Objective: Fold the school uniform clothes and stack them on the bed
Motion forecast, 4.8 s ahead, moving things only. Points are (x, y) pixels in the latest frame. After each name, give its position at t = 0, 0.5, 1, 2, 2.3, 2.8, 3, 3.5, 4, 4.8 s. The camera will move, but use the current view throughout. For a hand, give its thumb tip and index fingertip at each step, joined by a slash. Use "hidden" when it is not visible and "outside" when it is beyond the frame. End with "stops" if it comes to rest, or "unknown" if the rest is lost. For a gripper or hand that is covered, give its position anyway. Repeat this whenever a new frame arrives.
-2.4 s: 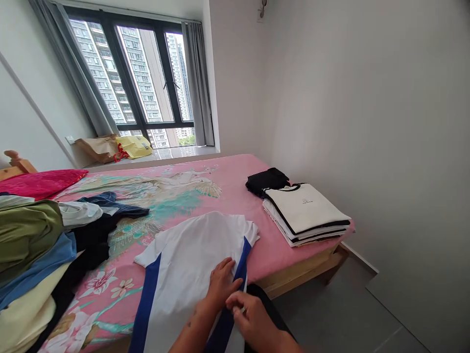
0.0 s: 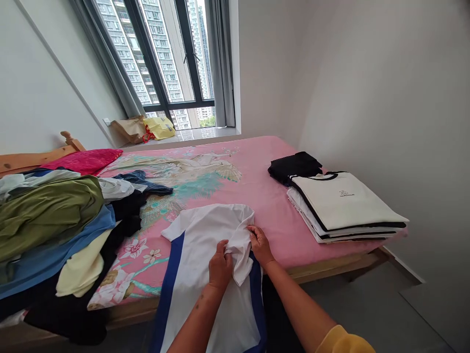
white polo shirt with blue trim: (208, 273) (204, 275) (207, 271) (209, 295) (212, 295) (211, 298) (210, 298) (207, 308) (204, 314) (207, 313)
left hand: (227, 254)/(227, 242) (221, 246)/(225, 254) (217, 256)/(219, 251) (204, 255)/(202, 251) (199, 262)/(197, 262) (207, 253)/(205, 247) (189, 258)/(190, 254) (174, 264)/(175, 260) (190, 266)/(188, 262) unknown

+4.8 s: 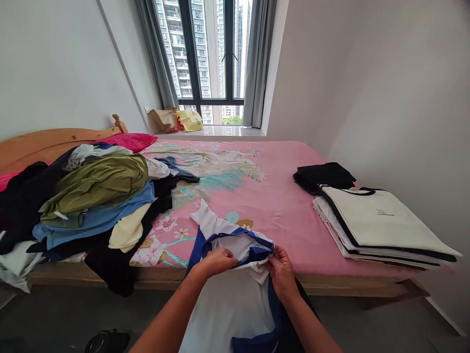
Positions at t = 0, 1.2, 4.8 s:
white polo shirt with blue trim: (234, 288) (238, 278) hidden
right hand: (268, 252)/(271, 246) (311, 221)/(312, 220) unknown

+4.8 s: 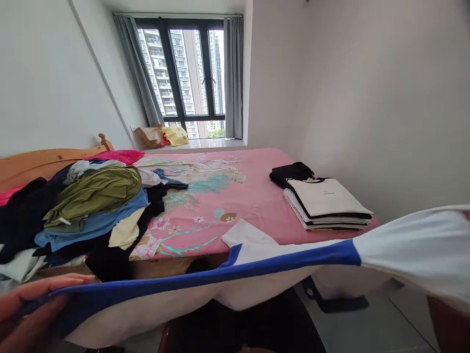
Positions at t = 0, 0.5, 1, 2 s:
white polo shirt with blue trim: hidden (251, 222) (237, 145) (231, 198)

